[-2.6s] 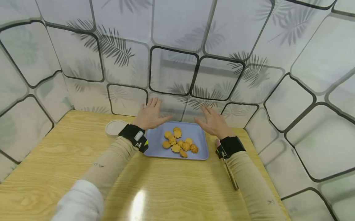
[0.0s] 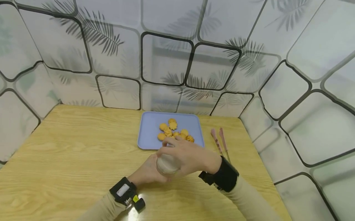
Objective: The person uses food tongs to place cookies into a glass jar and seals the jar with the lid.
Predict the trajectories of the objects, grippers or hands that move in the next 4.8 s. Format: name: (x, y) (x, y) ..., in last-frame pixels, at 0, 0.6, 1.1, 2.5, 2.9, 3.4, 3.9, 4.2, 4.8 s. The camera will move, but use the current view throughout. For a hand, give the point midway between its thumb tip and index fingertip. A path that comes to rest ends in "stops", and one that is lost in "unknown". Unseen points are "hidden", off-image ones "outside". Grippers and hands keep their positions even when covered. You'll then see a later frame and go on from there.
round white jar lid: (168, 163) (197, 170) stops
pink-tipped food tongs: (222, 149) (222, 149) (222, 148) (196, 158) (191, 167) (194, 152) (197, 151) (196, 162) (197, 146)
browned swirl cookie: (190, 139) (190, 139) (190, 139) (177, 142) (170, 157) (168, 168) (168, 168) (168, 168) hidden
small golden cookie: (179, 145) (179, 145) (179, 145) (179, 145) (179, 145) (179, 145) (182, 142) (175, 150) (168, 167)
right hand: (165, 164) (194, 170) (218, 149) (204, 164) (201, 172) (201, 158) (203, 158) (204, 169) (203, 154)

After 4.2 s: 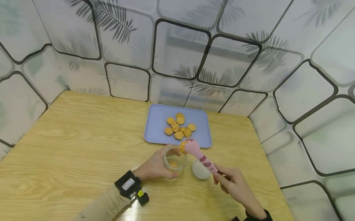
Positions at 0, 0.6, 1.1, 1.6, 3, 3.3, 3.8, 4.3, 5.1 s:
pink-tipped food tongs: (206, 162) (207, 145) (200, 140) (208, 149) (201, 144) (199, 164) (199, 150) (186, 136) (197, 166)
small golden cookie: (183, 147) (175, 163) (175, 163) (175, 163) hidden hidden hidden hidden hidden
ridged golden cookie: (187, 133) (187, 133) (187, 133) (186, 134) (174, 162) (174, 162) (174, 162) (174, 162) hidden
flower-shaped cookie: (179, 135) (179, 135) (179, 135) (179, 135) (186, 133) (179, 152) hidden hidden hidden
scalloped golden cookie: (175, 126) (175, 126) (175, 126) (175, 126) (175, 126) (175, 126) (175, 126) (174, 127) (176, 148)
right hand: (211, 169) (210, 153) (207, 147) (213, 156) (205, 152) (206, 169) (203, 156) (194, 145) (205, 169)

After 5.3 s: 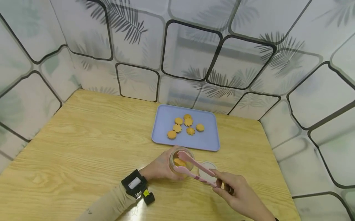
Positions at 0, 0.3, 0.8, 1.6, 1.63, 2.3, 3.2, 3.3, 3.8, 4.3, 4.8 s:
pink-tipped food tongs: (204, 174) (214, 149) (212, 135) (204, 174) (204, 174) (184, 141) (206, 172) (207, 170) (201, 138) (209, 145) (209, 172)
round golden cookie: (172, 134) (172, 134) (172, 134) (172, 134) (172, 134) (172, 134) (179, 163) (180, 164) (181, 165) (181, 165) hidden
ridged golden cookie: (190, 131) (190, 131) (190, 131) (190, 131) (190, 131) (190, 131) (190, 131) (190, 131) (190, 131) (189, 133) (180, 163)
right hand: (211, 178) (220, 157) (218, 141) (211, 180) (211, 180) (193, 146) (215, 178) (216, 174) (206, 146) (216, 152) (218, 176)

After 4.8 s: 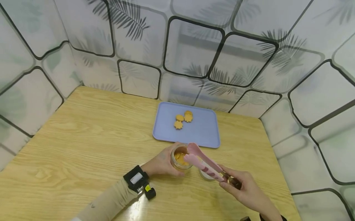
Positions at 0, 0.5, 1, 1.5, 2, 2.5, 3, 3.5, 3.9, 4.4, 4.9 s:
pink-tipped food tongs: (210, 168) (191, 134) (198, 136) (210, 164) (198, 130) (192, 124) (211, 155) (207, 164) (211, 148) (215, 142) (209, 165)
flower-shaped cookie: (178, 125) (178, 125) (183, 125) (185, 152) (182, 159) (182, 159) (182, 159) hidden hidden hidden hidden
round golden cookie: (180, 118) (180, 118) (180, 118) (180, 118) (180, 118) (179, 117) (189, 138) (185, 149) (187, 142) (194, 151) (200, 160)
right hand: (219, 172) (200, 140) (203, 143) (218, 169) (205, 137) (199, 130) (217, 161) (216, 169) (217, 156) (218, 150) (217, 169)

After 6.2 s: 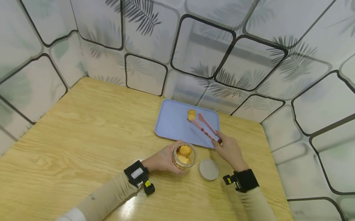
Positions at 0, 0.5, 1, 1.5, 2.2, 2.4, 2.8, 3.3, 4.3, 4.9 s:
pink-tipped food tongs: (207, 130) (208, 130) (209, 163) (209, 130) (201, 117) (200, 119) (207, 136) (213, 166) (227, 152) (245, 151)
flower-shaped cookie: (191, 117) (196, 120) (187, 157) (183, 159) (183, 159) (183, 159) (184, 159) hidden hidden hidden
round golden cookie: (191, 112) (191, 112) (191, 112) (191, 112) (191, 112) (193, 109) (186, 120) (185, 152) stops
right hand: (214, 136) (213, 137) (216, 170) (214, 136) (206, 123) (205, 124) (215, 142) (225, 173) (234, 160) (246, 156)

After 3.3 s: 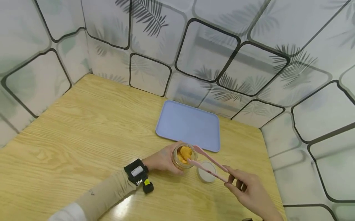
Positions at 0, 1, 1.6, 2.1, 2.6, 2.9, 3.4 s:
round white jar lid: (207, 172) (207, 172) (207, 172) (207, 172) (197, 155) (186, 156) hidden
pink-tipped food tongs: (214, 167) (227, 154) (244, 155) (243, 159) stops
right hand: (224, 175) (233, 163) (244, 160) (218, 160) (196, 151) (182, 156) unknown

